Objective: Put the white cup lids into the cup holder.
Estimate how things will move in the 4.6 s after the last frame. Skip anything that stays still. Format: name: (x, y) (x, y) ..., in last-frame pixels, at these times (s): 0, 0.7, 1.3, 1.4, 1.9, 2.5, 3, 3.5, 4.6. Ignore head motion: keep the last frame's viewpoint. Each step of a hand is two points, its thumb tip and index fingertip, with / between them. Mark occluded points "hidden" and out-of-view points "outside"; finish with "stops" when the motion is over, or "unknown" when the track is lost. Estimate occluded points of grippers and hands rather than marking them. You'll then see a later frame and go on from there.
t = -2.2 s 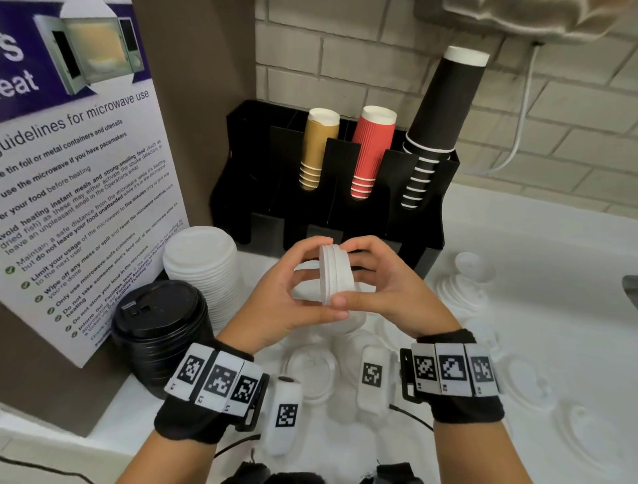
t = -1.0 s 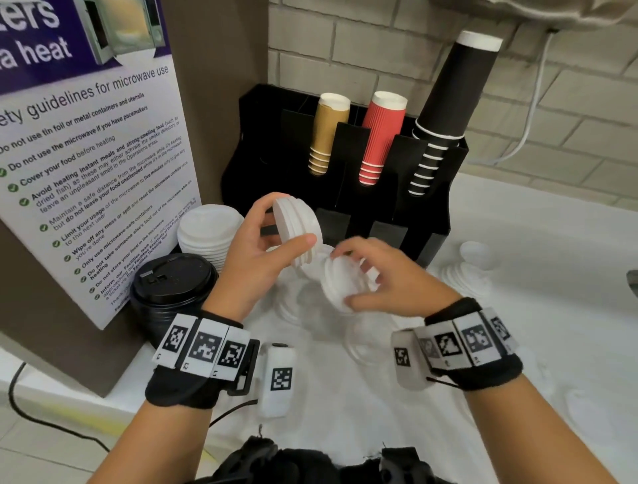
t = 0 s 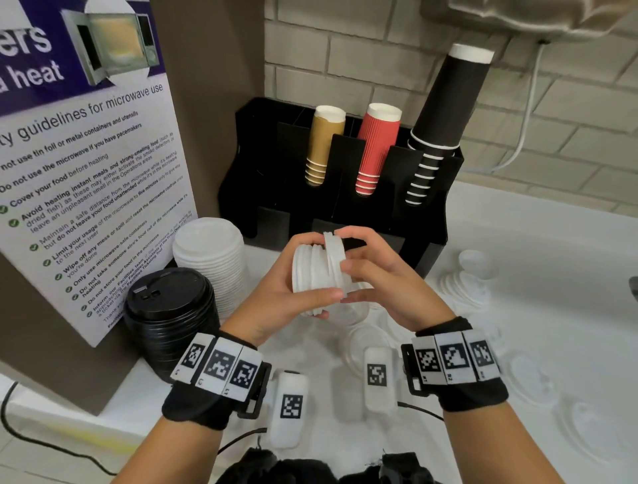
stack of small white lids: (311, 271) (310, 262) (319, 269) (318, 270) (292, 255) (299, 263) (306, 267) (308, 263) (270, 239)
white cup lid: (348, 310) (348, 310) (348, 310) (348, 310) (344, 307) (338, 295) (335, 261) (335, 260) hidden
white cup lid: (318, 276) (318, 276) (318, 276) (318, 276) (318, 276) hidden hidden hidden (304, 296)
left hand: (341, 290)/(332, 238) (334, 279)/(320, 228) (337, 281)/(330, 232) (337, 282)/(329, 232) (306, 254)/(298, 217) (313, 269)/(303, 227) (323, 267)/(320, 231) (323, 259)/(318, 225) (288, 236)/(269, 201)
right hand: (340, 265)/(332, 234) (351, 266)/(338, 226) (344, 276)/(330, 234) (341, 278)/(329, 237) (333, 298)/(335, 266) (342, 331)/(324, 272) (330, 288)/(326, 234) (330, 287)/(330, 231) (303, 324)/(292, 274)

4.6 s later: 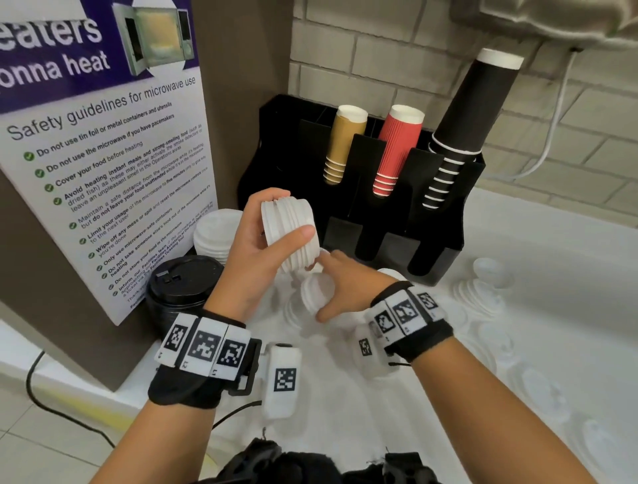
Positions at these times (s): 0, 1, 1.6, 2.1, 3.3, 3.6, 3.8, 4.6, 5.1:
stack of small white lids: (290, 233) (332, 264) (298, 244) (302, 260) (309, 228) (307, 216) (303, 220) (306, 230) (319, 234)
white cup lid: (317, 292) (355, 265) hidden hidden hidden hidden hidden hidden hidden
white cup lid: (296, 312) hidden hidden (344, 267) hidden hidden hidden hidden hidden
white cup lid: hidden hidden hidden hidden (318, 267) (300, 269) (301, 271) (369, 225) (361, 210)
left hand: (308, 230)/(291, 196) (350, 267)/(341, 228) (316, 243)/(298, 204) (316, 259)/(302, 221) (328, 233)/(308, 195) (325, 219)/(305, 183) (320, 221)/(301, 185) (322, 231)/(301, 195) (335, 236)/(318, 198)
right hand: (315, 319)/(306, 269) (341, 292)/(346, 230) (300, 342)/(286, 292) (341, 268)/(340, 242) (340, 215)/(330, 203) (297, 286)/(303, 254) (307, 284)/(299, 254) (346, 233)/(357, 204) (353, 216)/(351, 200)

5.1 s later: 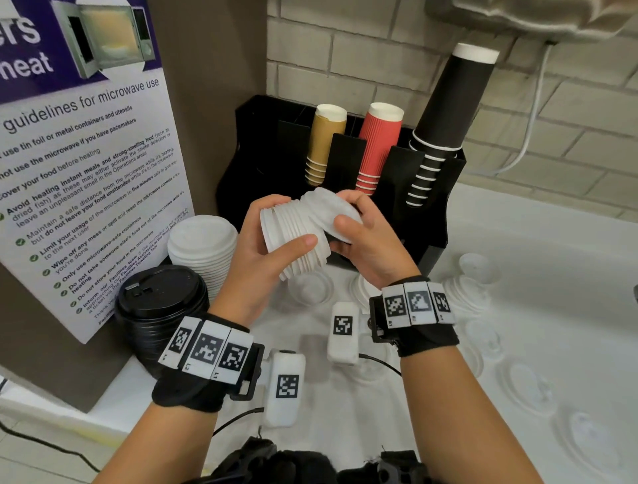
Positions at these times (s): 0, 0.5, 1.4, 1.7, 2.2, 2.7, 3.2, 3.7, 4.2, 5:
stack of small white lids: (294, 239) (299, 242) (279, 229) (282, 227) (304, 250) (325, 271) (324, 278) (326, 305) (323, 306) (321, 309)
white cup lid: (332, 214) (325, 235) hidden hidden hidden hidden hidden hidden hidden hidden
white cup lid: (310, 287) (310, 287) (310, 287) (310, 287) (334, 236) (348, 264) hidden hidden hidden hidden
white cup lid: (366, 363) (366, 363) (366, 363) (366, 363) (366, 363) (366, 363) (366, 363) (366, 363) (354, 356) (335, 281)
left hand: (310, 240)/(293, 201) (314, 247)/(300, 209) (299, 236)/(277, 196) (299, 236)/(276, 193) (323, 254)/(298, 217) (337, 269)/(328, 240) (309, 244)/(329, 249) (308, 290)/(316, 299) (303, 273)/(305, 255) (322, 320)/(308, 272)
right hand: (326, 219)/(328, 202) (327, 234)/(317, 204) (310, 226)/(301, 228) (310, 274)/(307, 262) (342, 225)/(355, 232) (348, 262)/(344, 226) (331, 274)/(346, 249) (319, 311)/(332, 281) (345, 378)/(355, 315) (328, 300)/(328, 259)

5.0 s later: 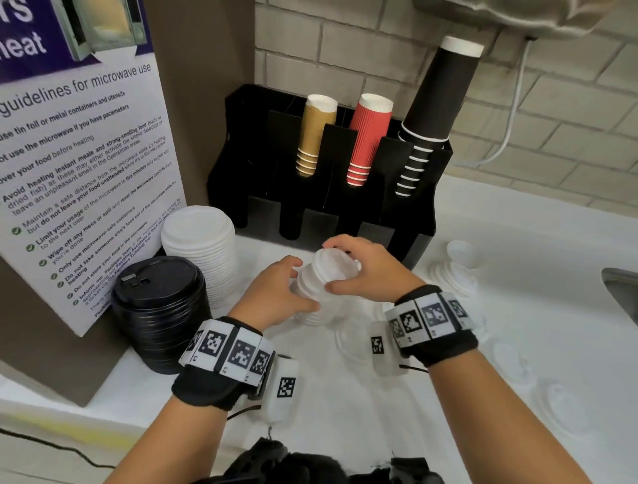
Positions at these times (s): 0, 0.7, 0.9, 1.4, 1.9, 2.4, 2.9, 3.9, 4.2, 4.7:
white cup lid: (335, 265) (323, 277) hidden hidden hidden hidden hidden hidden hidden hidden
white cup lid: (357, 338) (357, 338) (357, 338) (357, 348) (366, 301) (321, 272) (323, 278) hidden hidden hidden
white cup lid: (371, 275) (371, 275) (371, 275) (371, 275) (371, 275) (371, 275) (371, 275) (341, 271) (336, 275) (333, 276)
left hand: (319, 307)/(303, 261) (312, 310)/(294, 265) (324, 304)/(302, 254) (329, 306)/(316, 261) (326, 305)/(314, 262) (325, 305)/(308, 248) (327, 304)/(314, 258) (331, 308)/(312, 250) (331, 308)/(312, 248) (330, 305)/(318, 260)
right hand: (325, 287)/(323, 248) (326, 291)/(333, 256) (349, 344)/(355, 304) (350, 355)/(347, 307) (361, 321)/(360, 287) (316, 291)/(308, 251) (349, 255)/(354, 240) (325, 296)/(333, 260) (320, 298)/(320, 265) (355, 282)/(358, 253)

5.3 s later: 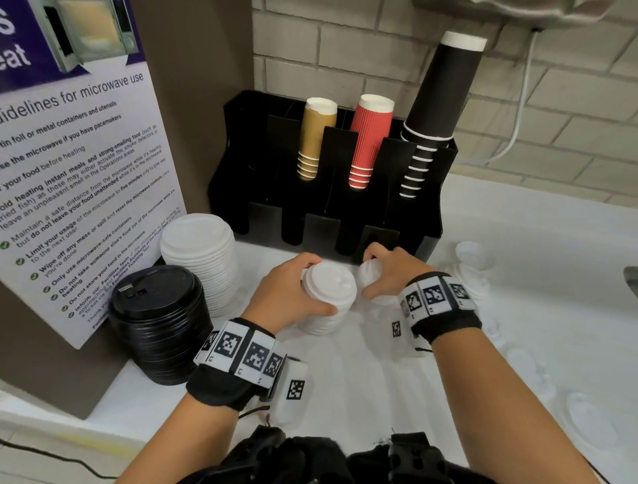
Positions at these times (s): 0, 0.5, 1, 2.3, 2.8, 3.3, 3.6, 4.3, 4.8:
stack of small white lids: (327, 296) (322, 297) (322, 296) (331, 293) (330, 293) (331, 290) (327, 291) (348, 293) (373, 292)
white cup lid: (372, 274) (337, 274) (348, 261) (334, 276) hidden hidden hidden hidden hidden
white cup lid: hidden hidden hidden (401, 320) (401, 318) (339, 271) (333, 273) (354, 277) hidden
left hand: (336, 310)/(324, 265) (337, 311)/(322, 259) (341, 307)/(325, 256) (337, 310)/(328, 279) (339, 307)/(326, 250) (341, 311)/(308, 225) (341, 309)/(298, 219) (351, 311)/(353, 251) (382, 297)/(379, 264)
right hand: (362, 298)/(366, 265) (330, 298)/(322, 251) (329, 286)/(339, 239) (390, 327)/(399, 295) (397, 333)/(394, 299) (325, 282)/(332, 251) (320, 287)/(322, 258) (342, 301)/(354, 270) (428, 280)/(428, 271)

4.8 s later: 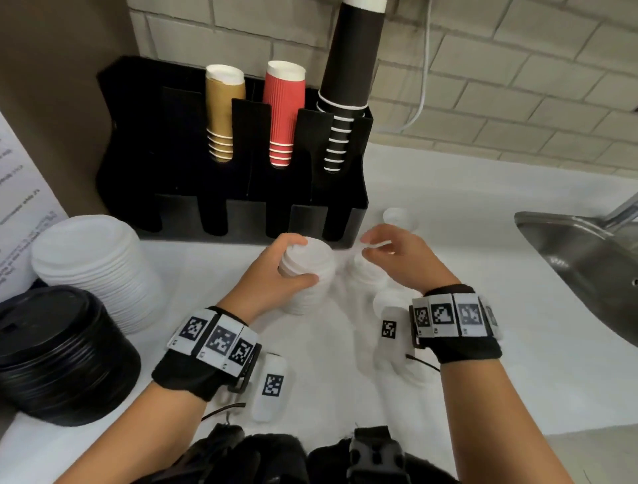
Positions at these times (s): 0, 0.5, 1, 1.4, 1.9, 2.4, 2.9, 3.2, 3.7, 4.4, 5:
stack of small white lids: (307, 272) (306, 274) (307, 276) (306, 273) (307, 275) (306, 272) (303, 272) (304, 270) (305, 272) (336, 263) (335, 263)
white cup lid: (393, 303) (387, 306) (331, 237) (313, 251) (310, 255) hidden hidden hidden hidden hidden hidden
white cup lid: (369, 266) (369, 266) (369, 266) (369, 266) (369, 266) (362, 262) (325, 240) (312, 243) (309, 249) (340, 241) hidden
white cup lid: (413, 364) (413, 364) (413, 364) (413, 364) (413, 364) (413, 364) (413, 364) (413, 364) (413, 364) (404, 352) (397, 342)
left hand: (316, 276)/(310, 243) (317, 272)/(303, 232) (322, 281)/(298, 228) (318, 277)/(292, 225) (315, 281)/(297, 250) (316, 274)/(296, 235) (316, 277)/(298, 233) (316, 278)/(285, 218) (319, 277)/(297, 222) (342, 272)/(332, 242) (351, 265)/(331, 223)
right hand: (358, 252)/(357, 243) (383, 333)/(372, 285) (324, 247)/(347, 232) (309, 270)/(307, 241) (344, 244)/(343, 233) (358, 280)/(351, 250) (325, 249)/(322, 216) (308, 262)/(295, 231) (306, 269)/(296, 239) (412, 383)/(395, 325) (396, 361)/(378, 322)

